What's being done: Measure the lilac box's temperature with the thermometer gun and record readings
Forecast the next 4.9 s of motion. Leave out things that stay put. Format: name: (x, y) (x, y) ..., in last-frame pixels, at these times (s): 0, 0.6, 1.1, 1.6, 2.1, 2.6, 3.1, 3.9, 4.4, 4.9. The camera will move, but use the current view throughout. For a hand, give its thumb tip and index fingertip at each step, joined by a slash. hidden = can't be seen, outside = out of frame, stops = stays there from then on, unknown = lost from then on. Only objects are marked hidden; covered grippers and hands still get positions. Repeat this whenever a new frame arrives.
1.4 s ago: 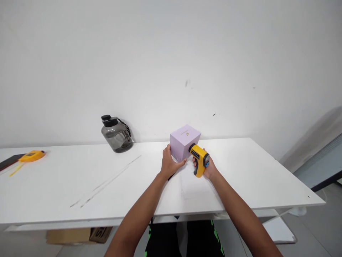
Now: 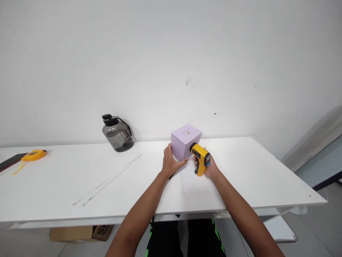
lilac box: (185, 141) (186, 141) (184, 142) (175, 142) (171, 137) (175, 139) (175, 139) (178, 142) stops
black pen: (172, 176) (172, 176) (172, 176) (172, 176) (172, 176) (172, 176) (172, 176) (172, 176) (172, 176) (178, 172)
left hand: (187, 159)/(173, 143) (187, 159)/(174, 143) (187, 156)/(176, 145) (179, 151)/(169, 144) (178, 151)/(162, 142) (181, 153)/(167, 143) (181, 152)/(167, 143) (181, 156)/(170, 145) (181, 155)/(170, 143) unknown
right hand: (202, 147)/(195, 153) (202, 147)/(194, 152) (202, 148)/(196, 151) (205, 146)/(198, 150) (207, 145)/(200, 153) (205, 149)/(206, 154) (207, 149)/(207, 155) (206, 149)/(207, 154) (183, 166)/(179, 157) (185, 167)/(182, 165)

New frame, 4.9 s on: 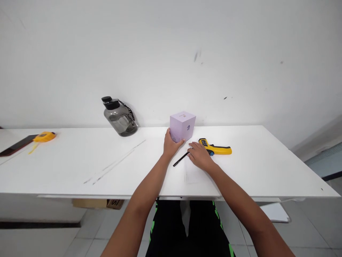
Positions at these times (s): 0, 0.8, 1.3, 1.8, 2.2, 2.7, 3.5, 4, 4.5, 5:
black pen: (182, 158) (186, 149) (191, 143) (200, 132) (199, 131) (198, 133) (200, 133) (201, 133) (208, 144) (207, 146)
right hand: (189, 154)/(186, 151) (192, 150)/(192, 151) (199, 145)/(198, 145) (201, 141)/(199, 137) (202, 140)/(200, 135) (198, 140)/(198, 140) (198, 141)/(198, 140) (198, 141)/(200, 140) (196, 142)/(202, 140) (203, 137)/(195, 142)

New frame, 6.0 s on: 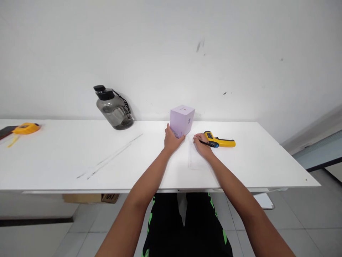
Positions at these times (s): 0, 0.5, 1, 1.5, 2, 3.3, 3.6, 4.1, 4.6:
lilac box: (182, 121) (178, 120) (177, 119) (176, 118) (179, 118) (194, 122) (184, 119) (174, 117) (175, 118)
black pen: (204, 143) (206, 144) (209, 142) (207, 144) (206, 142) (228, 135) (213, 140) (200, 143) (196, 147)
right hand: (194, 137)/(194, 137) (197, 134)/(196, 136) (199, 134)/(198, 135) (199, 135)/(198, 135) (198, 133)/(193, 136) (228, 127)/(222, 130) (204, 133)/(204, 135) (191, 141)/(190, 141) (186, 147)/(184, 149)

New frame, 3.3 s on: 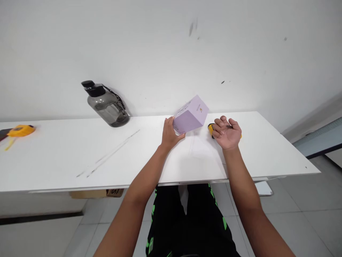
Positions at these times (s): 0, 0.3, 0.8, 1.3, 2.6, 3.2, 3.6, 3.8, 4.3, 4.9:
lilac box: (191, 115) (180, 112) (170, 111) (171, 112) (172, 110) (169, 111) (173, 111) (171, 111) (166, 110) (172, 111)
black pen: (227, 126) (212, 133) (198, 138) (194, 142) (187, 140) (187, 140) (192, 138) stops
left hand: (185, 133)/(175, 117) (183, 130)/(167, 117) (177, 125)/(161, 118) (177, 125)/(162, 119) (179, 125)/(162, 118) (177, 124)/(161, 118) (178, 126)/(163, 118) (177, 125)/(162, 118) (176, 124)/(160, 118) (178, 124)/(164, 118)
right hand: (227, 118)/(220, 121) (202, 125)/(202, 128) (189, 134)/(188, 135) (183, 141)/(182, 143) (186, 137)/(189, 144) (186, 137)/(190, 144) (187, 136)/(190, 143) (187, 136)/(191, 143) (187, 136)/(194, 142) (188, 134)/(191, 141)

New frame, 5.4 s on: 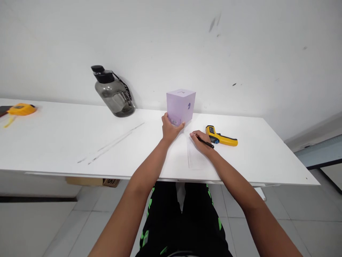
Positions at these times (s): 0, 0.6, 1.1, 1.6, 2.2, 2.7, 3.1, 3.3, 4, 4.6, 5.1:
lilac box: (181, 106) (178, 107) (179, 107) (183, 110) (181, 109) (182, 110) (184, 110) (183, 109) (180, 108) (181, 108) (190, 111)
yellow thermometer gun: (219, 137) (219, 135) (216, 136) (216, 136) (206, 136) (207, 135) (207, 135) (206, 135) (205, 131) (208, 128) (209, 128)
black pen: (205, 142) (182, 149) stops
left hand: (185, 123)/(170, 112) (179, 118)/(170, 115) (180, 118)/(171, 115) (184, 121)/(173, 114) (182, 120)/(171, 114) (184, 123)/(172, 113) (185, 124)/(173, 113) (185, 123)/(172, 113) (184, 122)/(171, 113) (184, 122)/(171, 113) (190, 126)/(178, 113)
right hand: (192, 134)/(191, 135) (208, 127)/(208, 123) (214, 126)/(215, 131) (213, 125)/(213, 136) (200, 136)/(204, 134) (199, 141)/(206, 133) (200, 144)/(208, 128) (205, 139)/(207, 127) (205, 135)/(207, 131) (205, 131)/(207, 129) (226, 122)/(203, 123)

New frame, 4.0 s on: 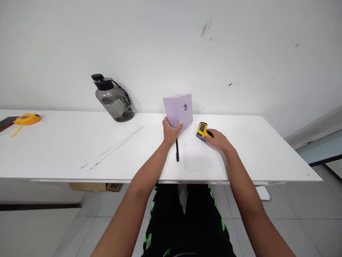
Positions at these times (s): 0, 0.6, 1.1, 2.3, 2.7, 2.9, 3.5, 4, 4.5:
lilac box: (178, 111) (179, 111) (188, 113) (192, 115) (191, 114) (191, 114) (192, 116) (190, 116) (195, 115)
yellow thermometer gun: (204, 132) (206, 129) (207, 129) (209, 129) (217, 126) (218, 125) (212, 128) (211, 128) (215, 128)
left hand: (182, 124)/(169, 116) (183, 124)/(170, 116) (189, 128)/(176, 116) (192, 132)/(179, 118) (191, 130)/(178, 118) (190, 130)/(178, 118) (192, 131)/(179, 118) (194, 133)/(174, 115) (194, 133)/(177, 113)
right hand: (204, 136)/(206, 132) (204, 133)/(206, 130) (223, 122)/(201, 125) (228, 122)/(204, 126) (233, 121)/(214, 122) (220, 121)/(215, 120) (210, 123)/(209, 123) (207, 126)/(208, 125) (211, 124)/(210, 123)

